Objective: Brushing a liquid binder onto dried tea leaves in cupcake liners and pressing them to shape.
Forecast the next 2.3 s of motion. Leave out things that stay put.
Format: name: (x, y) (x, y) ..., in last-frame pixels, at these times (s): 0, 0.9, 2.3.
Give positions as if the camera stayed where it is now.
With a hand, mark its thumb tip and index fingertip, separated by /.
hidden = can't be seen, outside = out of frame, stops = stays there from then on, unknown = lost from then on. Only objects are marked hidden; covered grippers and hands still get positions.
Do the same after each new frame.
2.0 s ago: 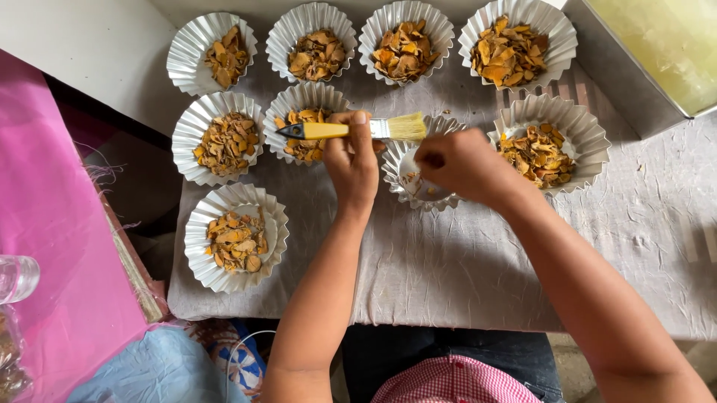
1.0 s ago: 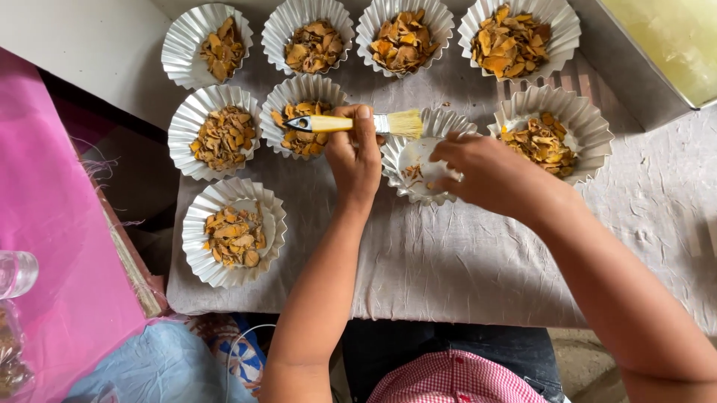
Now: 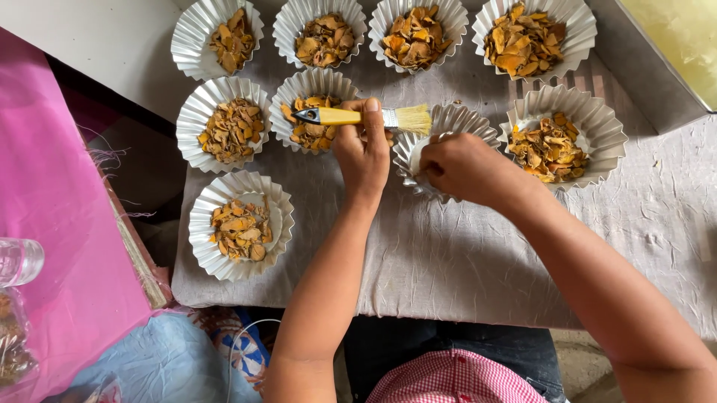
yellow-handled brush: (358, 118) (366, 121) (318, 74)
fluted metal tin: (441, 151) (441, 151) (700, 178)
left hand: (371, 104)/(379, 114) (380, 112)/(388, 120) (287, 103)/(332, 49)
right hand: (426, 175)/(425, 174) (558, 139)/(555, 129) (635, 229)/(652, 188)

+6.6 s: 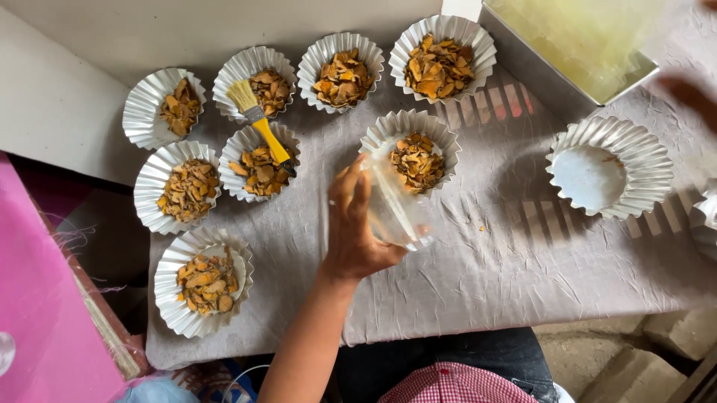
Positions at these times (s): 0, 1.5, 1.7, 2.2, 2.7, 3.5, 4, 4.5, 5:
fluted metal tin: (411, 152) (411, 152) (411, 152) (410, 152) (404, 192) (397, 189) stops
clear plastic pouch: (394, 207) (440, 184) (445, 187) (484, 147) (445, 174) (460, 171) (456, 174) (450, 175) (454, 172)
bunch of dried orange-brown slices: (417, 162) (417, 162) (417, 162) (414, 164) (410, 200) (393, 188) (405, 185) (409, 182) (420, 194)
left hand: (429, 234)/(364, 178) (445, 197)/(449, 172) (432, 190)/(448, 186) (417, 194)/(411, 184) (410, 215)/(408, 196) (396, 190)/(399, 168) (418, 197)/(414, 157) (406, 184)/(414, 155) (445, 201)/(435, 176)
right hand: (639, 55)/(706, 159) (415, 224)/(437, 134) (415, 218)/(434, 144) (453, 180)/(485, 99) (428, 212)/(437, 126) (435, 210)/(439, 131) (428, 216)/(428, 138) (422, 218)/(430, 134) (428, 214)/(440, 131)

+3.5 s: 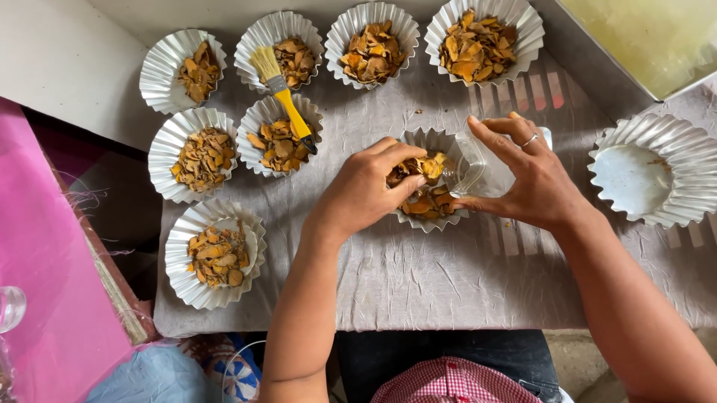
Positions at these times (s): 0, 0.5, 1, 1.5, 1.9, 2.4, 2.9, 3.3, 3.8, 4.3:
clear plastic pouch: (491, 163) (486, 167) (478, 168) (484, 164) (517, 147) (487, 167) (482, 172) (480, 165) (475, 167) (472, 167)
bunch of dried orange-brown slices: (419, 176) (432, 174) (436, 171) (447, 185) (447, 185) (436, 190) (434, 183) (416, 175) (428, 164) (429, 164)
left hand: (420, 178)/(426, 156) (443, 188)/(444, 145) (431, 173)/(444, 143) (475, 194)/(464, 166) (445, 172)/(452, 158) (433, 212)/(436, 168) (416, 191)/(425, 182) (432, 178)/(431, 162) (438, 181)/(435, 138) (447, 170)/(440, 161)
right hand: (458, 203)/(472, 119) (449, 209)/(460, 126) (443, 210)/(461, 121) (450, 207)/(473, 119) (484, 183)/(516, 97) (465, 201)/(484, 118) (462, 204)/(472, 123) (449, 206)/(456, 128) (442, 203)/(456, 121) (440, 207)/(456, 126)

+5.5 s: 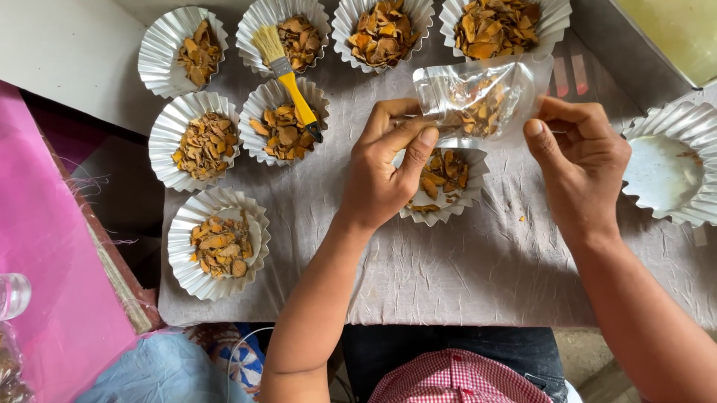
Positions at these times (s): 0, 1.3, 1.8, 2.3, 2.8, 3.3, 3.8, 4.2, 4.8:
clear plastic pouch: (479, 101) (490, 156) (525, 141) (500, 156) (499, 153) (484, 156) (476, 162) stops
bunch of dried orange-brown slices: (479, 112) (506, 166) (529, 149) (516, 163) (517, 161) (501, 166) (493, 171) (489, 169) (485, 167)
left hand: (431, 138)/(437, 122) (478, 197)/(486, 160) (436, 191)/(448, 180) (420, 188)/(430, 177) (434, 154)/(433, 151) (451, 145)/(447, 136) (449, 141)/(447, 135) (448, 151)/(453, 133) (442, 153)/(448, 147)
right hand: (529, 126)/(540, 106) (480, 197)/(516, 102) (508, 169)/(559, 78) (503, 187)/(497, 109) (504, 179)/(492, 113) (489, 182)/(480, 116) (452, 202)/(474, 116) (448, 197)/(473, 116) (446, 197)/(474, 117)

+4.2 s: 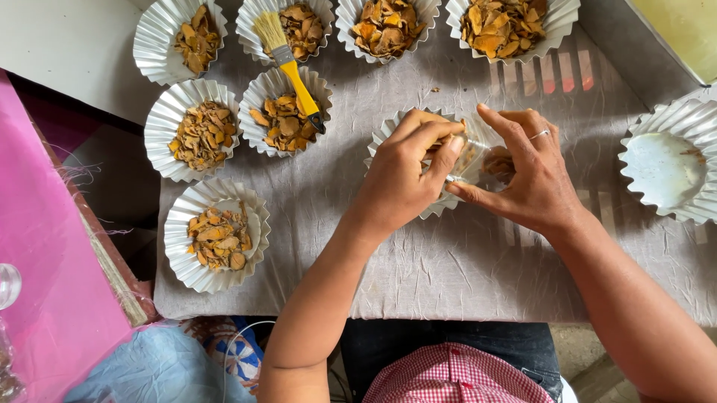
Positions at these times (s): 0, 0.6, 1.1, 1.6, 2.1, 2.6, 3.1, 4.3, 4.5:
clear plastic pouch: (481, 157) (479, 156) (489, 159) (501, 160) (535, 151) (505, 155) (504, 156) (492, 155) (491, 155)
bunch of dried orange-brown slices: (497, 163) (494, 162) (499, 162) (507, 163) (531, 155) (502, 158) (501, 159) (493, 154) (490, 157)
left hand: (456, 145)/(461, 127) (450, 147)/(456, 140) (469, 157)/(469, 160) (484, 181)/(493, 161) (465, 167)/(486, 125) (391, 192)/(408, 166) (451, 194)/(448, 161) (425, 169)/(437, 161) (437, 149)/(441, 133)
right hand: (453, 192)/(481, 110) (451, 193)/(482, 110) (456, 186)/(496, 107) (466, 181)/(505, 106) (491, 165)/(557, 86) (469, 173)/(504, 110) (469, 175)/(497, 115) (468, 196)/(501, 104) (465, 196)/(507, 100)

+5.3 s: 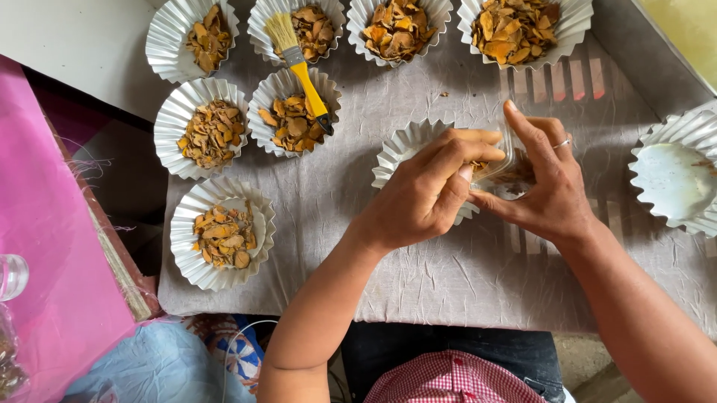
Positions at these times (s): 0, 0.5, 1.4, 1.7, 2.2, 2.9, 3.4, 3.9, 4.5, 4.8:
clear plastic pouch: (501, 161) (534, 150) (516, 160) (519, 161) (517, 162) (496, 169) (493, 166) (500, 157) (491, 154) (484, 157)
bunch of dried orange-brown slices: (502, 169) (531, 150) (515, 160) (516, 161) (515, 162) (490, 167) (488, 164) (495, 155) (482, 152) (476, 157)
left hand: (466, 169)/(496, 156) (450, 207)/(464, 195) (424, 212)/(443, 182) (444, 182)/(454, 170) (426, 188)/(439, 183) (457, 172)/(464, 162) (451, 156)/(458, 142) (420, 181)/(438, 176) (438, 133)/(421, 128) (461, 148)/(461, 137)
right hand: (470, 193)/(508, 109) (497, 185)/(562, 94) (483, 195)/(534, 108) (485, 197)/(537, 107) (486, 196)/(535, 109) (469, 205)/(509, 114) (466, 198)/(509, 112) (469, 184)/(521, 102) (460, 188)/(505, 102) (458, 190)/(497, 108)

